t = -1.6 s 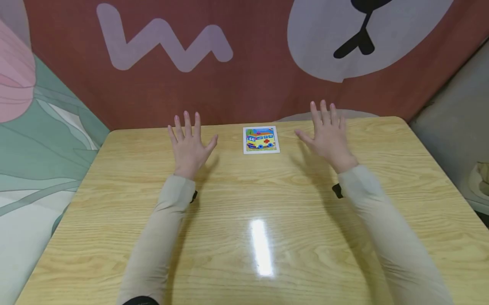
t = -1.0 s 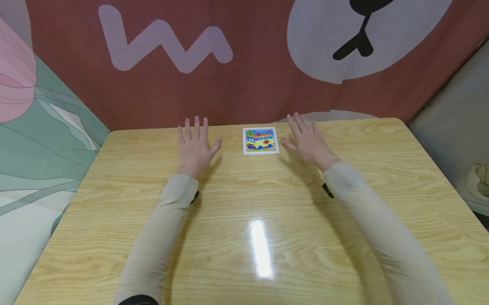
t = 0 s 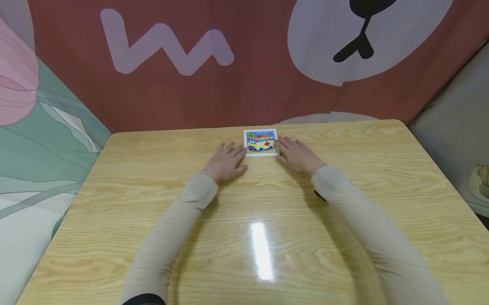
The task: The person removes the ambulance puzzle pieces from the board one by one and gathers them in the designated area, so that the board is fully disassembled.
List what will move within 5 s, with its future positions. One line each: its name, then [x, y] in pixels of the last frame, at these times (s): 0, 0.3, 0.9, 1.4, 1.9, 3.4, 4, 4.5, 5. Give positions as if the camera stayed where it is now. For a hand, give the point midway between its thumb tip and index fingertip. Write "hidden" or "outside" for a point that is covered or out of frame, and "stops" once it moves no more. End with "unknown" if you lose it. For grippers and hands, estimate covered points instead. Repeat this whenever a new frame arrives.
white ambulance puzzle board: [261, 142] [261, 143] [260, 148] [259, 159] [260, 171] [263, 178] stops
green and blue corner puzzle piece: [251, 136] [251, 135] [250, 140] [248, 151] [249, 161] [251, 168] stops
blue puzzle piece with red siren: [261, 135] [261, 135] [259, 139] [258, 150] [259, 160] hidden hidden hidden hidden
blue and orange corner puzzle piece: [270, 135] [270, 134] [269, 139] [268, 150] [270, 160] hidden hidden hidden hidden
left hand: [250, 157] [251, 160] [250, 167] [248, 180] stops
right hand: [277, 148] [276, 151] [276, 158] [277, 169] [279, 182] [254, 167] stops

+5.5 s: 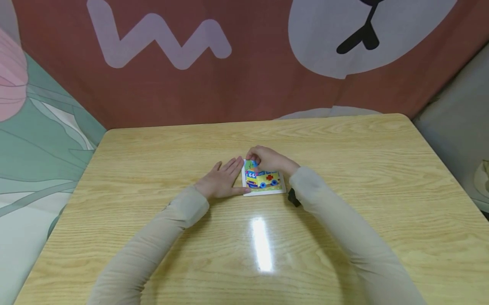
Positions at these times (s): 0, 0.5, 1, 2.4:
green and blue corner puzzle piece: [252, 165] [252, 165] [257, 158] [305, 144]
right hand: [252, 166] [252, 162] [261, 154] [310, 140]

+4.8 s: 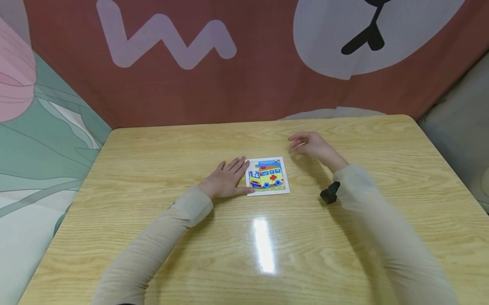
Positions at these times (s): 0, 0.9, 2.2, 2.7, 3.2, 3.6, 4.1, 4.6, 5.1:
right hand: [293, 144] [269, 162] [267, 166] [267, 165] [267, 165] [266, 165] [266, 165] [267, 163] [272, 156]

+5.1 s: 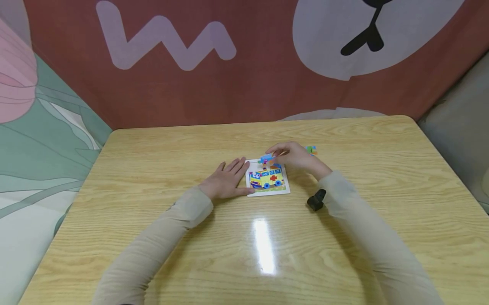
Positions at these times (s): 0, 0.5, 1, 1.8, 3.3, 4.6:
blue puzzle piece with red siren: [267, 159] [285, 148] [304, 143] [324, 145] [327, 149] hidden
right hand: [272, 156] [291, 147] [311, 141] [333, 142] [336, 144] [309, 145]

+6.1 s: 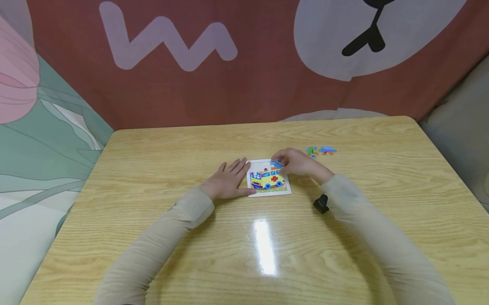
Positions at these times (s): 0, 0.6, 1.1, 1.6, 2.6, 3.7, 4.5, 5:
blue and orange corner puzzle piece: [277, 166] [277, 166] [276, 165] [278, 164] [279, 161] [328, 142] [343, 147] [344, 149]
right hand: [277, 166] [278, 168] [277, 167] [279, 166] [284, 156] [336, 140] [354, 144] [351, 146]

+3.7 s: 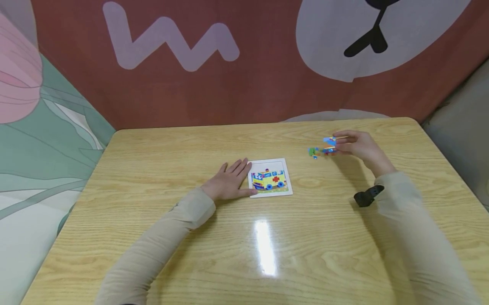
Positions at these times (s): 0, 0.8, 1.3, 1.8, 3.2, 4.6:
blue and orange corner puzzle piece: [330, 143] [345, 148] stops
right hand: [337, 141] [356, 145] [353, 147] [352, 148] [342, 144] [266, 170]

